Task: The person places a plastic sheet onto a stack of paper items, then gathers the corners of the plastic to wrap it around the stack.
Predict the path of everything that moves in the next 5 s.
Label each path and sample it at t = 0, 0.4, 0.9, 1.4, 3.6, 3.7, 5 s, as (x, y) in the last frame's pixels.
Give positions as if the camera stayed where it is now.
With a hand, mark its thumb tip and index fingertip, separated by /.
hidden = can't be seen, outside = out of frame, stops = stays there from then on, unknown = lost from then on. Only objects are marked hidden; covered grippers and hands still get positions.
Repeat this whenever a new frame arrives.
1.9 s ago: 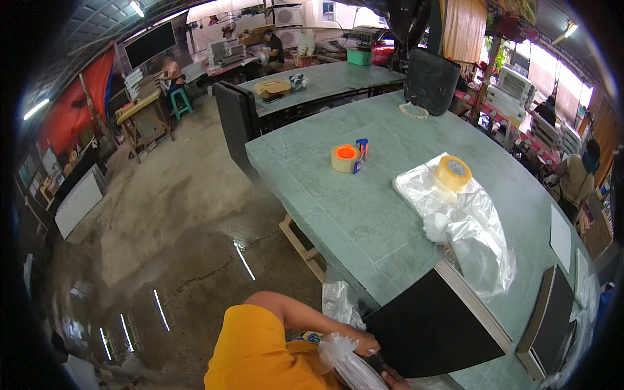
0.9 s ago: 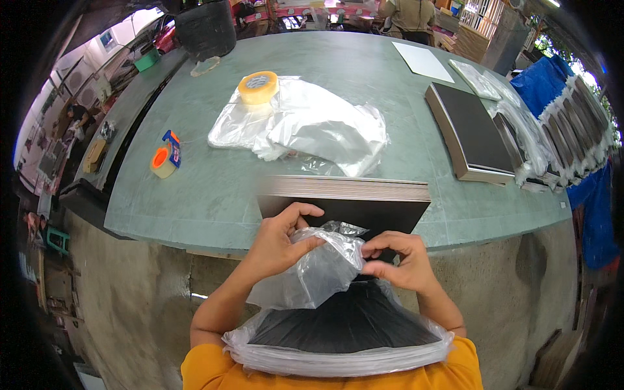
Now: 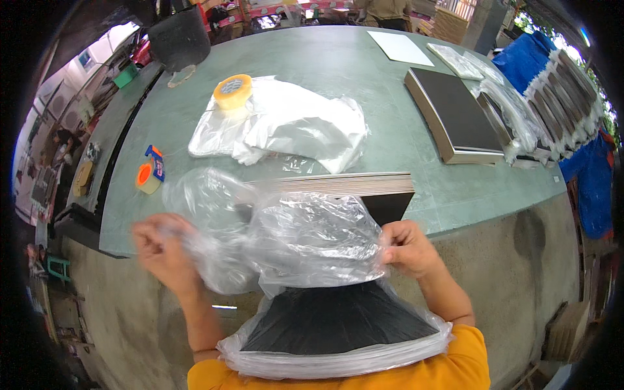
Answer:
clear plastic bag: (297, 239) (307, 269) (297, 253) (329, 289) (307, 272) (324, 272) (327, 329)
clear plastic bag: hidden hidden hidden hidden (203, 265) (209, 254) (332, 245)
black and white board: (341, 213) (341, 213) (341, 213) (341, 213) (322, 277) (334, 278) (326, 328)
left hand: (180, 231)/(178, 219) (287, 260)/(280, 258) (231, 224)/(232, 224) (316, 289)/(323, 278) (231, 285)/(247, 254) (246, 283)/(261, 263) (337, 255)/(337, 219)
right hand: (384, 255)/(382, 255) (351, 255)/(353, 265) (406, 257)/(401, 259) (340, 292)/(331, 245) (433, 250)/(427, 240) (410, 259)/(405, 253) (324, 275)/(322, 266)

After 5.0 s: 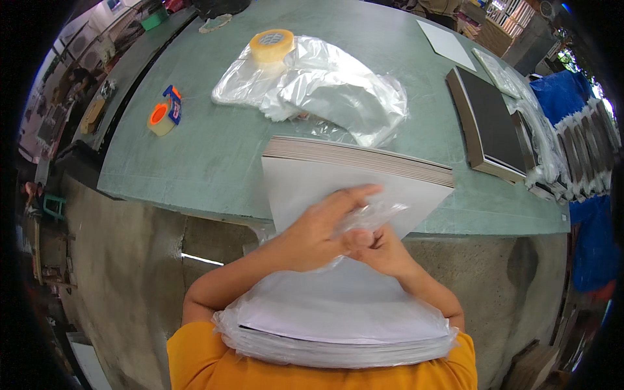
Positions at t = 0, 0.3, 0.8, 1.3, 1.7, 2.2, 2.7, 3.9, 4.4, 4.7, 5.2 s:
clear plastic bag: (361, 224) (325, 249) (328, 253) (337, 254) (347, 251) (321, 238) (317, 215) (375, 261) (398, 247) (409, 276) (355, 271)
left hand: (367, 236)/(373, 198) (329, 221)/(327, 177) (326, 225)/(327, 202) (286, 209)/(285, 212) (353, 242)/(337, 243) (303, 219)/(297, 219) (219, 160)/(212, 157) (354, 243)/(371, 228) (308, 290)/(316, 281) (314, 351)/(337, 348) (297, 237)/(306, 230)
right hand: (345, 255)/(342, 244) (355, 278)/(350, 259) (379, 252)/(381, 248) (397, 239)/(397, 243) (374, 235)/(381, 227) (372, 238)/(378, 239) (382, 245)/(378, 247) (388, 309)/(378, 302) (422, 270)/(424, 260) (436, 264)/(438, 259) (426, 338)/(429, 328)

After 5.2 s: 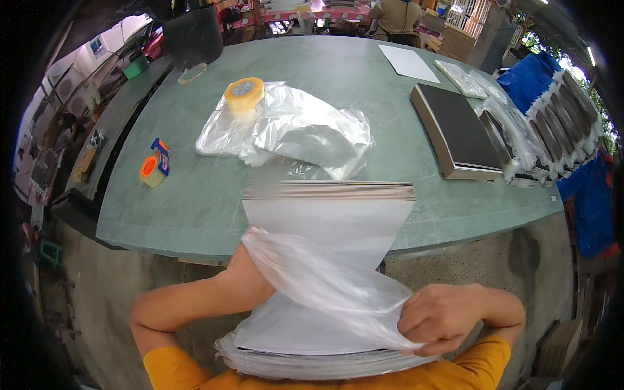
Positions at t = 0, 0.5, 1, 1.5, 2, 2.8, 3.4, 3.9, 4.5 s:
clear plastic bag: (331, 288) (380, 277) (330, 237) (331, 259) (332, 284) (324, 331) (319, 321) (339, 324) (339, 324)
black and white board: (330, 232) (330, 232) (324, 245) (331, 257) (332, 281) (324, 329) (319, 318) (339, 323) (339, 323)
left hand: (282, 266)/(289, 260) (289, 321)/(275, 315) (233, 239)/(256, 206) (228, 259)/(250, 232) (241, 275)/(254, 264) (267, 283)/(270, 288) (272, 346)/(298, 348) (335, 276)/(350, 263) (471, 312)/(465, 306)
right hand: (412, 342)/(414, 332) (448, 225)/(451, 217) (438, 237)/(417, 213) (433, 251)/(427, 237) (411, 277)/(407, 268) (402, 325)/(379, 322) (388, 344)/(351, 347) (318, 312)/(313, 304) (301, 310)/(297, 299)

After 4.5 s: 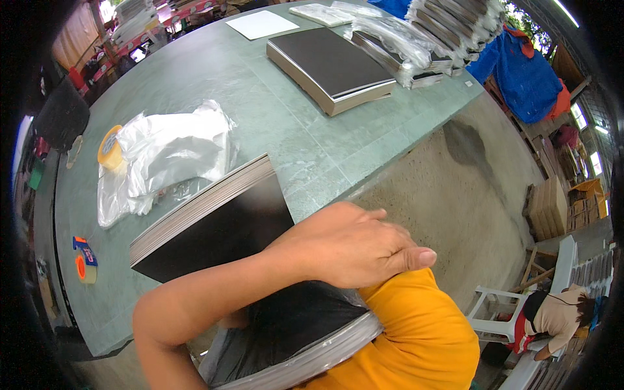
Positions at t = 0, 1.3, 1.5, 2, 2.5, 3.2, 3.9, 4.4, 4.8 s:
clear plastic bag: hidden hidden hidden hidden hidden hidden (158, 151) (143, 135) (42, 201)
left hand: (412, 257)/(406, 247) (375, 246)/(381, 238) (332, 208)/(333, 201) (187, 190)/(187, 184) (373, 249)/(376, 242) (53, 274)/(51, 271) (182, 155)/(178, 151) (106, 121)/(111, 121) unknown
right hand: (260, 321)/(252, 311) (246, 321)/(239, 314) (243, 321)/(236, 314) (240, 320)/(235, 314) unknown

